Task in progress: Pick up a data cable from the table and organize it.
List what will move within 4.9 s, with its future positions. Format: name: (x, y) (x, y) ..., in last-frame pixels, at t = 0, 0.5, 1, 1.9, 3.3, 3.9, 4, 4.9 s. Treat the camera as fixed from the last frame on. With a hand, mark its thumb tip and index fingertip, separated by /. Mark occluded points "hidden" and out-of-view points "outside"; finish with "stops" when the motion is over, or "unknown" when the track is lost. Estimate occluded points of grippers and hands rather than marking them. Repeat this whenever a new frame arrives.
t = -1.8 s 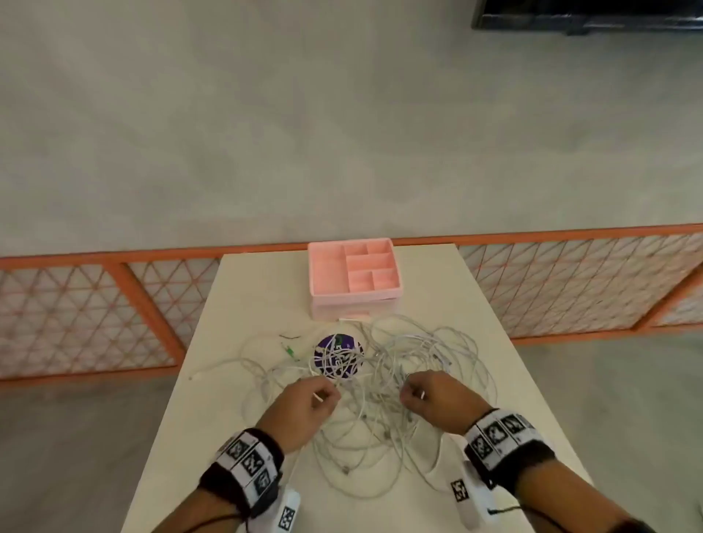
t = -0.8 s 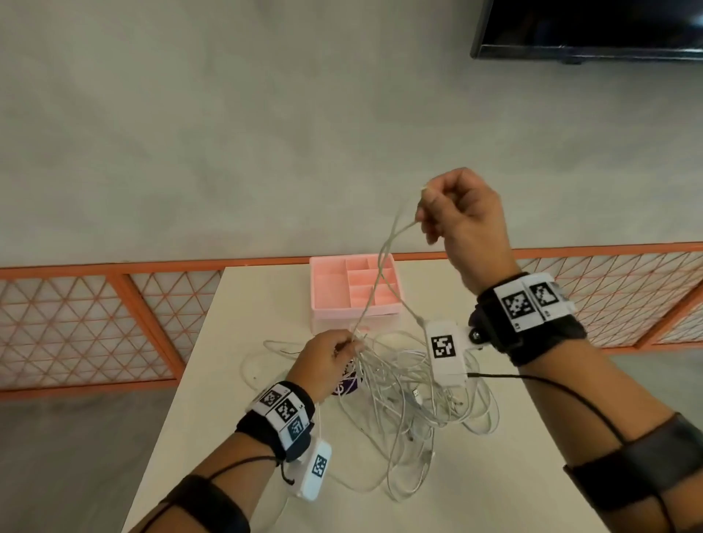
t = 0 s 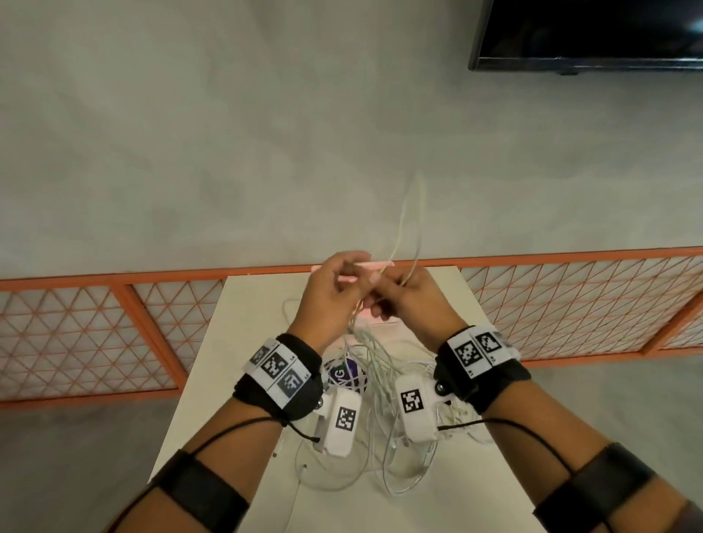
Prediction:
bunch of white data cables: (373, 352) (389, 382) (394, 383) (392, 396) (411, 401) (399, 419) (388, 420) (388, 390)
left hand: (371, 273)/(372, 261) (352, 332)/(365, 339) (331, 338)/(338, 339) (288, 333)/(289, 331) (313, 335)/(323, 349) (361, 406)/(363, 417) (359, 409)/(359, 422) (358, 339)/(369, 348)
right hand: (369, 276)/(362, 294) (441, 225)/(426, 238) (465, 296)/(468, 305) (579, 384)/(566, 402) (534, 415)/(529, 421) (475, 393)/(465, 395) (436, 389)/(429, 389) (411, 325)/(411, 325)

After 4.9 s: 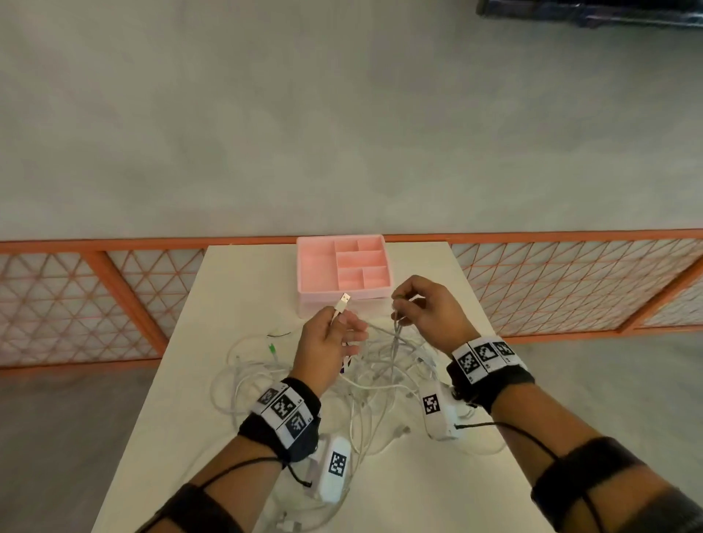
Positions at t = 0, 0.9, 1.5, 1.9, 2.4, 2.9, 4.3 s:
bunch of white data cables: (371, 368) (356, 358) (356, 371) (337, 361) (352, 360) (358, 377) (358, 382)
left hand: (342, 316)/(353, 324) (293, 282)/(308, 284) (289, 292)/(303, 293) (268, 278)/(282, 286) (345, 309)/(350, 306) (350, 347)/(347, 342) (355, 332)/(346, 336)
right hand: (398, 302)/(398, 302) (392, 359)/(396, 367) (428, 368)/(409, 361) (353, 360)/(358, 366) (357, 307)/(348, 302) (382, 321)/(373, 328) (383, 320)/(383, 333)

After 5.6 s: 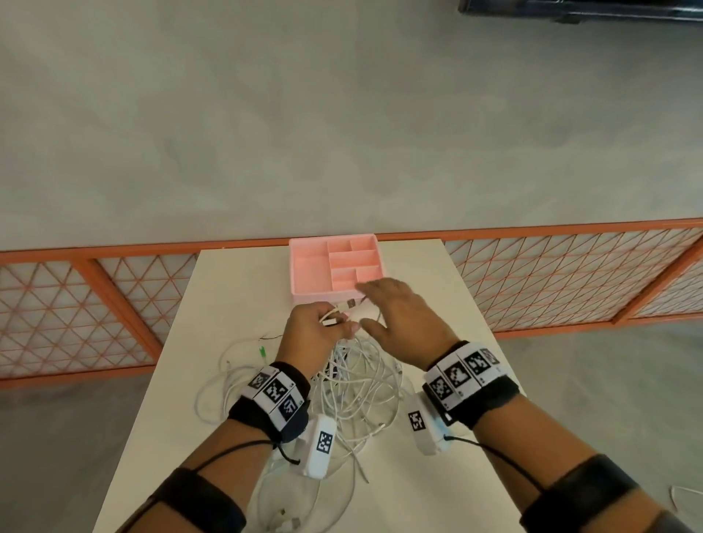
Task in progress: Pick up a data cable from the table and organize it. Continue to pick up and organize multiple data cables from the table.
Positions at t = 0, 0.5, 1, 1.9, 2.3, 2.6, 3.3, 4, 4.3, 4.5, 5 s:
bunch of white data cables: (354, 379) (346, 379) (351, 381) (351, 388) (357, 385) (333, 395) (350, 372) (357, 394) (350, 411) (345, 395) (353, 392)
left hand: (355, 326)/(345, 330) (337, 346)/(320, 351) (351, 325)/(340, 328) (278, 307)/(281, 326) (317, 298)/(327, 318) (297, 293)/(313, 316) (291, 300)/(305, 312) (313, 323)/(319, 343) (331, 328)/(337, 340) (327, 334)/(334, 334) (312, 339)/(324, 346)
right hand: (361, 319)/(359, 287) (404, 216)/(393, 229) (355, 311)/(349, 293) (561, 330)/(561, 329) (397, 323)/(395, 322) (318, 359)/(317, 370) (378, 378)/(374, 398) (469, 416)/(454, 411) (347, 391)/(345, 389) (354, 363)/(352, 383) (377, 411)/(385, 425)

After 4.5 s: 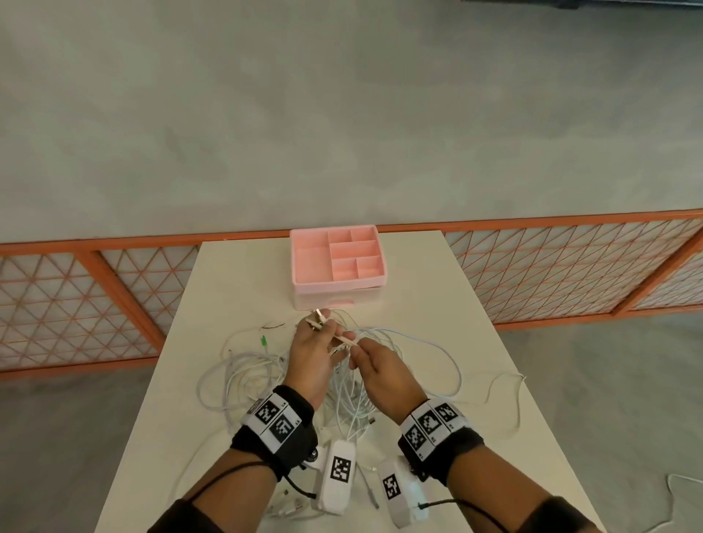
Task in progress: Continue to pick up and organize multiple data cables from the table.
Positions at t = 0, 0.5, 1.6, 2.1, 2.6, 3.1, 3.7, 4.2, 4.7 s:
bunch of white data cables: (346, 379) (354, 377) (343, 389) (345, 358) (344, 366) (335, 376) (331, 368) (343, 375) (352, 360)
left hand: (328, 320)/(335, 320) (313, 325)/(325, 332) (315, 367)/(328, 380) (320, 311)/(335, 316) (327, 316)/(340, 326) (312, 308)/(326, 320) (301, 288)/(305, 305) (324, 293)/(330, 312) (336, 322)/(342, 334)
right hand: (355, 348)/(353, 368) (377, 396)/(385, 409) (371, 424)/(372, 422) (361, 268)/(356, 276) (326, 295)/(337, 292) (327, 344)/(318, 348) (343, 365)/(344, 365) (350, 384)/(359, 396) (344, 313)/(353, 295)

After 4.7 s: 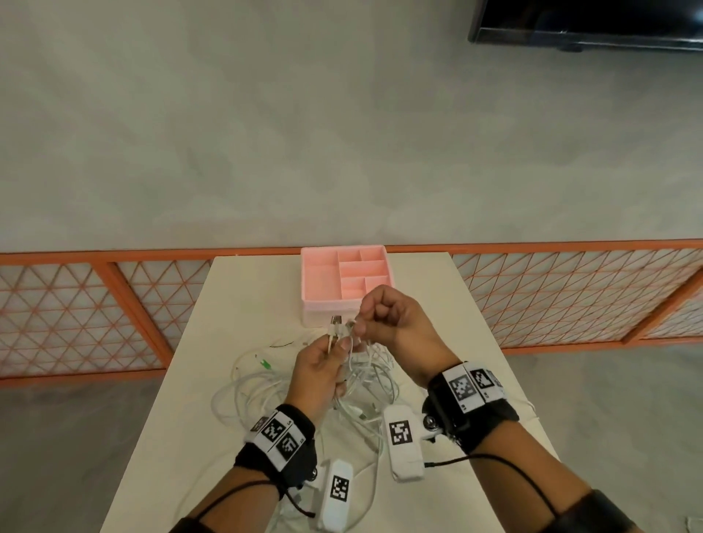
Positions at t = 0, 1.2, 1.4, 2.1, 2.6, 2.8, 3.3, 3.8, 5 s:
bunch of white data cables: (360, 379) (359, 371) (354, 379) (357, 391) (356, 399) (357, 401) (357, 408) (365, 409) (369, 394)
left hand: (345, 341)/(351, 352) (342, 335)/(347, 340) (330, 311)/(335, 317) (350, 341)/(353, 351) (344, 333)/(342, 347) (348, 338)/(344, 356) (324, 328)/(332, 346) (310, 320)/(318, 341) (298, 314)/(313, 323)
right hand: (354, 331)/(364, 314) (408, 240)/(390, 256) (422, 284)/(416, 293) (430, 214)/(412, 236) (417, 304)/(447, 247) (420, 322)/(422, 253) (438, 324)/(430, 330) (584, 426)/(587, 424) (494, 411)/(498, 421)

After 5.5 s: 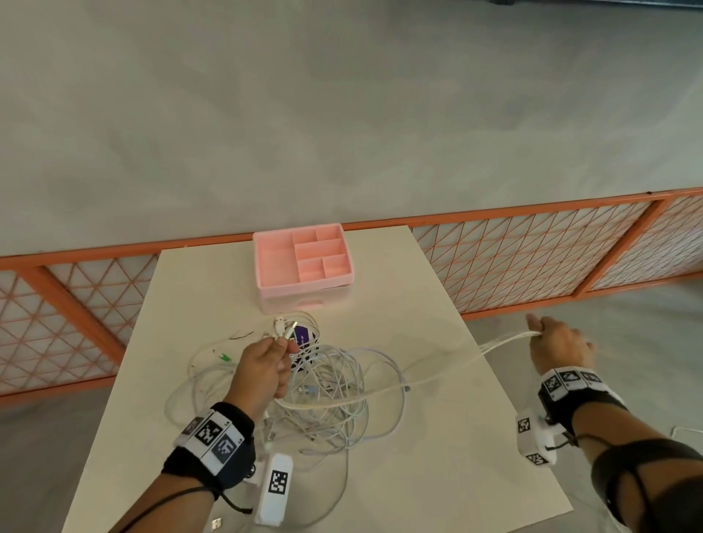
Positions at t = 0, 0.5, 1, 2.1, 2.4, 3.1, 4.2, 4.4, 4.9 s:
bunch of white data cables: (335, 396) (325, 402) (320, 402) (328, 398) (322, 402) (323, 385) (323, 376) stops
left hand: (281, 340)/(296, 353) (298, 343)/(311, 356) (322, 348)/(325, 364) (297, 368)/(309, 361) (292, 370)/(303, 364) (292, 341)/(299, 334) (318, 312)/(335, 315) (318, 313)/(335, 319) (323, 316)/(330, 335)
right hand: (533, 315)/(537, 341) (482, 385)/(474, 370) (320, 331)/(306, 322) (418, 386)/(404, 389) (409, 377)/(413, 377) (405, 268)/(409, 270) (323, 285)/(334, 293) (326, 283)/(332, 295) (319, 291)/(302, 290)

